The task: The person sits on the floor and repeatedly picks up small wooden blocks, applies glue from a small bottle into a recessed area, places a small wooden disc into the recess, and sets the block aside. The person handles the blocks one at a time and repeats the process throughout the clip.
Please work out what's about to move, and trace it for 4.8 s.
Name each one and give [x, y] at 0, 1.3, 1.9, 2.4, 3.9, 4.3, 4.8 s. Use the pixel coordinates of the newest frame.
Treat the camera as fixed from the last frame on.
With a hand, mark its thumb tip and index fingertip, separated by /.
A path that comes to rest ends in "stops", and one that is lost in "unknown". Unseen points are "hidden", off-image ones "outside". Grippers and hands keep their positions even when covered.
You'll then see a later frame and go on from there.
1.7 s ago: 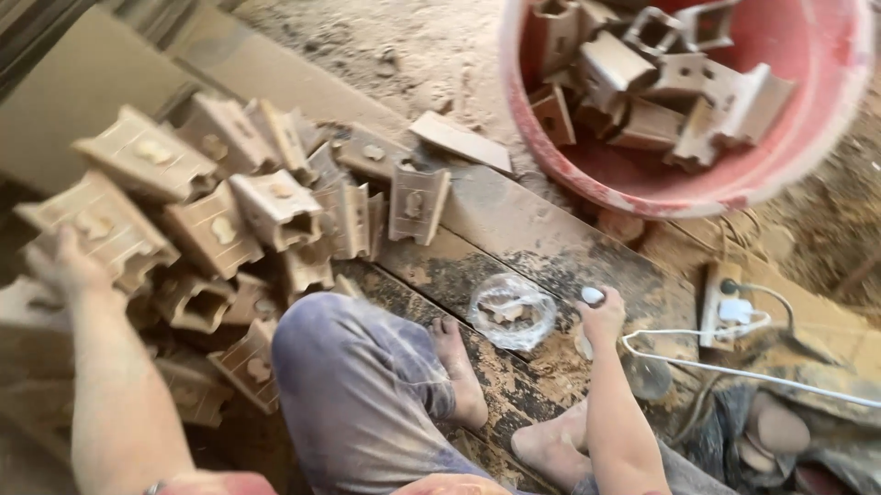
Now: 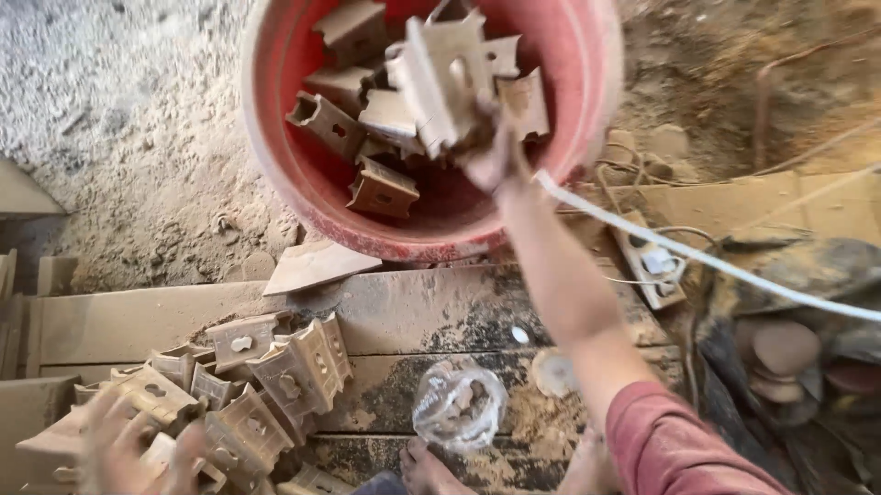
hollow wooden block: [447, 83] [349, 426] [351, 454] [407, 464] [399, 467] [400, 461] [384, 429]
peanut-shaped wooden piece: hidden hidden [456, 484] outside [398, 485] [399, 480] [388, 439]
left hand: [196, 421]/[112, 390] [336, 484]/[283, 402] outside/[272, 398] outside/[331, 393] [394, 477]/[332, 383] [407, 487]/[333, 386] [392, 458]/[323, 388]
right hand: [487, 91]/[458, 70] [465, 389]/[460, 380] [463, 486]/[468, 456] outside/[421, 490] outside/[395, 490] outside/[398, 478] [518, 364]/[528, 307]

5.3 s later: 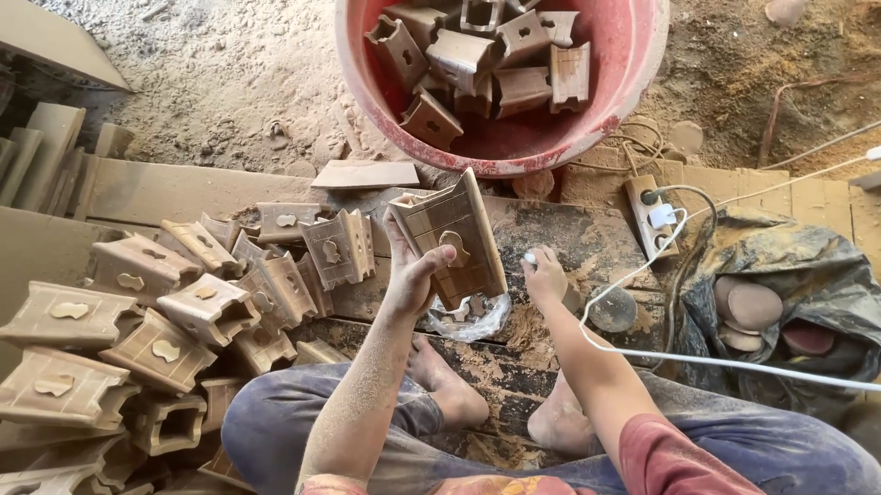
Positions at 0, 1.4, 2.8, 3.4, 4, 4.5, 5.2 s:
hollow wooden block: [452, 241] [434, 259] [443, 262] [443, 263] [442, 262] [454, 254] [441, 250]
small white glue bottle: [531, 258] [413, 315] [394, 338] [400, 338] [403, 335] [397, 335] [376, 335]
peanut-shaped wooden piece: [453, 247] [437, 260] [445, 266] [444, 267] [443, 267] [450, 259] [434, 256]
left hand: [454, 247]/[406, 199] [437, 268]/[404, 239] [447, 265]/[419, 239] [447, 265]/[422, 239] [444, 265]/[419, 241] [451, 265]/[444, 247] [432, 258]/[427, 242]
right hand: [521, 262]/[529, 253] [490, 247]/[491, 243] [483, 256]/[487, 255] [483, 256]/[488, 255] [485, 256]/[488, 254] [497, 250]/[500, 249] [496, 256]/[511, 247]

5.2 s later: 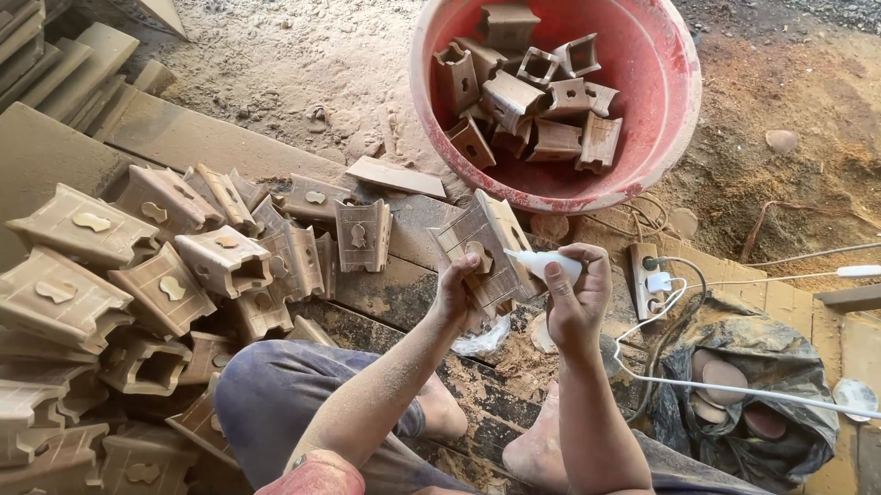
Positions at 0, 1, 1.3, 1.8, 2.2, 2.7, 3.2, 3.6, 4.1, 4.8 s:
hollow wooden block: [486, 253] [485, 255] [485, 258] [488, 258] [499, 247] [503, 239] [492, 239] stops
small white glue bottle: [546, 265] [545, 269] [546, 272] [549, 275] [562, 255] [578, 246] [546, 261] [544, 258] [539, 258] [555, 253]
peanut-shaped wooden piece: [478, 257] [475, 261] [474, 263] [475, 266] [494, 248] [510, 234] [508, 230] [510, 230] [510, 231] [501, 229]
left hand: [478, 257]/[473, 244] [476, 261]/[477, 257] [469, 262]/[473, 256] [475, 269]/[477, 260] [477, 256]/[489, 249] [503, 262]/[456, 215] [509, 255]/[452, 219] [510, 255]/[456, 223] [512, 255]/[458, 225] [500, 251]/[448, 221]
right hand: [554, 264]/[565, 260] [560, 267]/[572, 258] [558, 271]/[571, 260] [562, 272]/[576, 263] [576, 252]/[583, 248] [583, 246]/[595, 241] [522, 262]/[547, 251] [524, 257]/[546, 248] [521, 256]/[541, 249] [545, 256]/[567, 247]

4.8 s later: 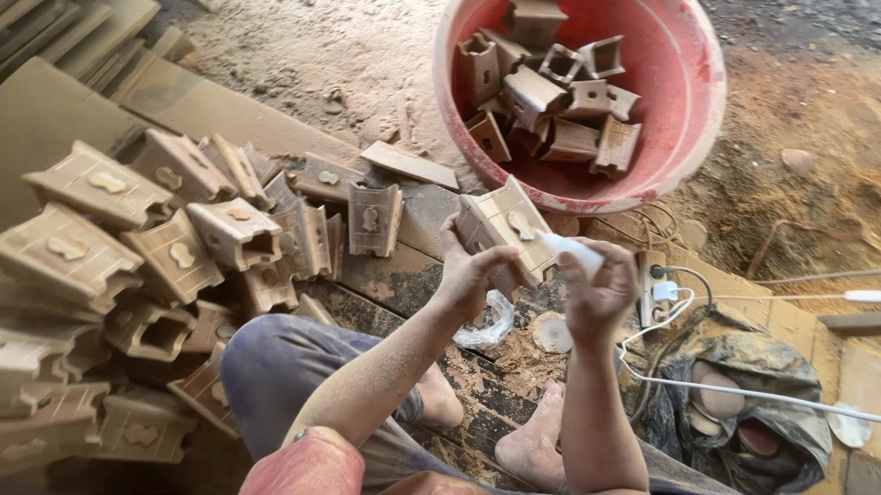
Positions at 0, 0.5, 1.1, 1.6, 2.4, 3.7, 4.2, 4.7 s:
hollow wooden block: [505, 234] [311, 158] outside outside [208, 478] hidden hidden hidden
hollow wooden block: [487, 138] [487, 138] [487, 138] [487, 138] [487, 138] [487, 138] [513, 138] [528, 91]
small white glue bottle: [573, 252] [603, 240] [559, 223] [511, 219] [512, 219] [531, 291] stops
peanut-shaped wooden piece: [520, 224] [319, 150] outside outside [198, 479] hidden hidden hidden
left hand: [518, 246]/[466, 212] [303, 163]/[275, 129] outside outside outside [499, 89]/[487, 61] [503, 118]/[493, 123] [462, 45]/[462, 47]
right hand: [563, 254]/[586, 247] [611, 243]/[622, 240] [542, 232]/[562, 211] [489, 224]/[506, 211] [493, 222]/[505, 213] [544, 296]/[560, 286] [473, 305]/[472, 299] [456, 327]/[463, 323]

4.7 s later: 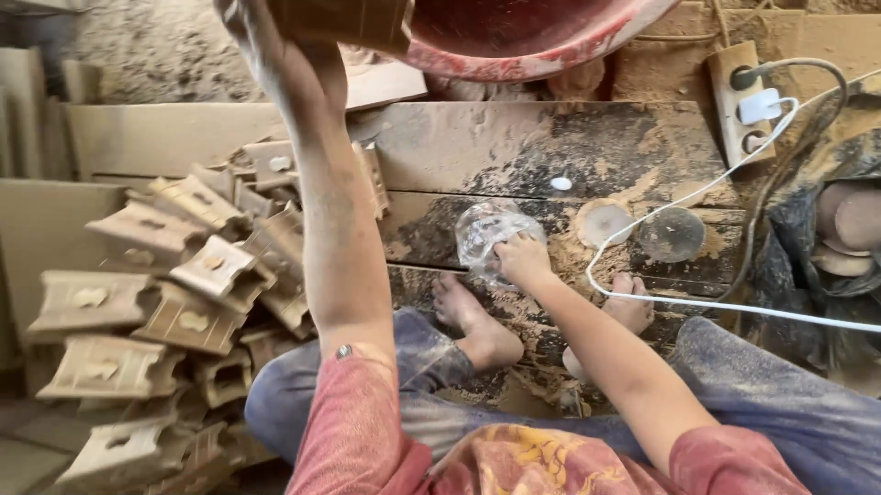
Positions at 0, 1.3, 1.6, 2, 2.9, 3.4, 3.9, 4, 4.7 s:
hollow wooden block: [344, 22] [330, 325] [330, 325] [323, 328] [323, 326] [323, 323] stops
left hand: [205, 4]/outside [268, 312]/[289, 284] [273, 309]/[292, 284] [271, 306]/[290, 283] stops
right hand: [489, 261]/[497, 252] [489, 266]/[501, 249] [495, 268]/[518, 251] [497, 264]/[510, 248] [503, 260]/[509, 246] [501, 257]/[506, 244] [507, 264]/[508, 249] [505, 262]/[508, 249] [499, 276]/[509, 251]

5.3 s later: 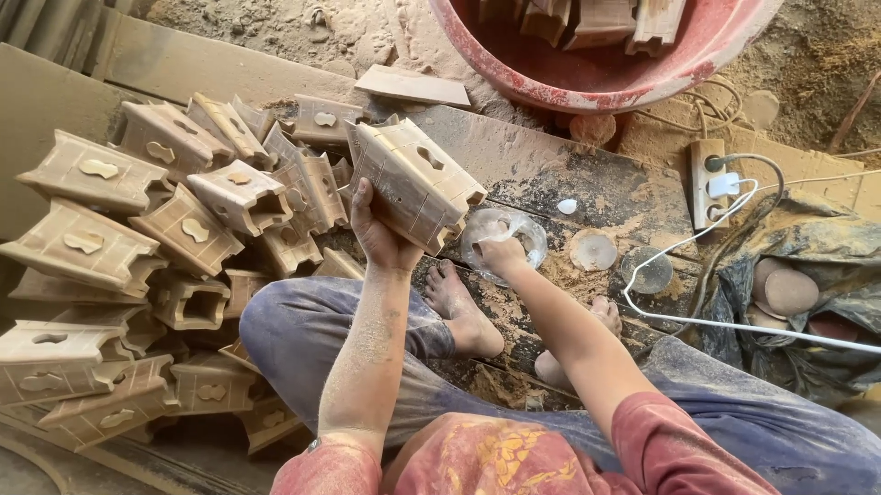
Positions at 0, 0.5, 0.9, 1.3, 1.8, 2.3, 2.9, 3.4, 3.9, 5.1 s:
hollow wooden block: [414, 183] [408, 179] [423, 178] [443, 184] [461, 160] [460, 189] [462, 193] [462, 201] [466, 206] [470, 201]
oval wooden disc: hidden hidden hidden [537, 165] [485, 193] [498, 191] [470, 202] [467, 207] [469, 211] [476, 208]
left hand: [362, 160]/[388, 152] [362, 165]/[380, 155] [413, 185]/[389, 159] [443, 203]/[387, 148] [406, 182]/[435, 150] [450, 235]/[420, 153] [455, 209]/[402, 137] [462, 216]/[407, 143] [467, 219]/[414, 146] [471, 207]/[410, 145]
right hand: [484, 251]/[487, 255] [483, 246]/[480, 242] [510, 250]/[507, 248] [532, 181]/[551, 165] [480, 208]/[500, 199] [486, 214]/[511, 196] [480, 220]/[486, 205] [474, 227]/[481, 215] [484, 231]/[492, 197] [586, 160]/[592, 127]

